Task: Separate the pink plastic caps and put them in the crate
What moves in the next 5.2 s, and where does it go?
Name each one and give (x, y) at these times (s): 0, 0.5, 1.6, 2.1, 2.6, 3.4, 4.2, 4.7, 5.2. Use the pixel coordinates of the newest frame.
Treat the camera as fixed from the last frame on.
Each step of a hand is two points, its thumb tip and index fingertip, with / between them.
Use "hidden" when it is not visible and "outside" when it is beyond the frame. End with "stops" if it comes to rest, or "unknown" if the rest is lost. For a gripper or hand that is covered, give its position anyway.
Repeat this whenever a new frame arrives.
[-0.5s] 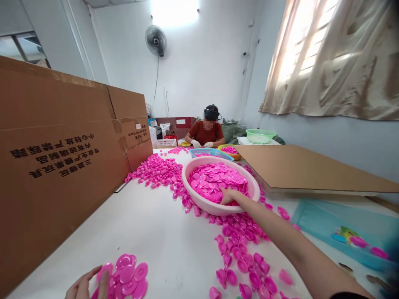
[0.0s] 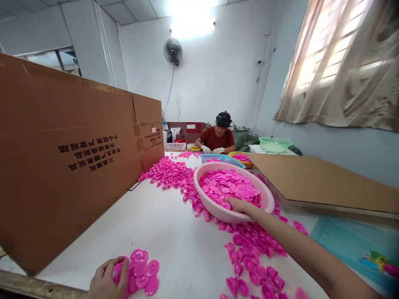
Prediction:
handful of pink plastic discs: (229, 203) (230, 190) (164, 262) (167, 252) stops
pink plastic cup-shaped cap: hidden hidden hidden hidden (232, 252) (210, 252) (209, 255) hidden hidden
small tan oval piece: (328, 280) (328, 280) (328, 280) (328, 280) (328, 280) (328, 280) (328, 280) (328, 280) (321, 275)
left hand: (127, 262)/(124, 259) (143, 255)/(135, 244) outside unknown
right hand: (234, 214)/(225, 200) (226, 193)/(220, 185) (170, 258)/(170, 233) (194, 270)/(188, 245) (230, 244)/(231, 244) (210, 249)/(207, 245) (205, 248)/(210, 250) (266, 263)/(257, 256) (324, 276)/(316, 271)

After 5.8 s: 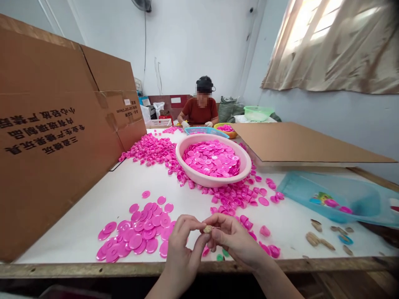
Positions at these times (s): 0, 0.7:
small tan oval piece: (208, 228) (196, 240)
left hand: (204, 235)/(204, 230) (196, 247)/(197, 242)
right hand: (213, 230)/(206, 227) (197, 235)/(201, 234)

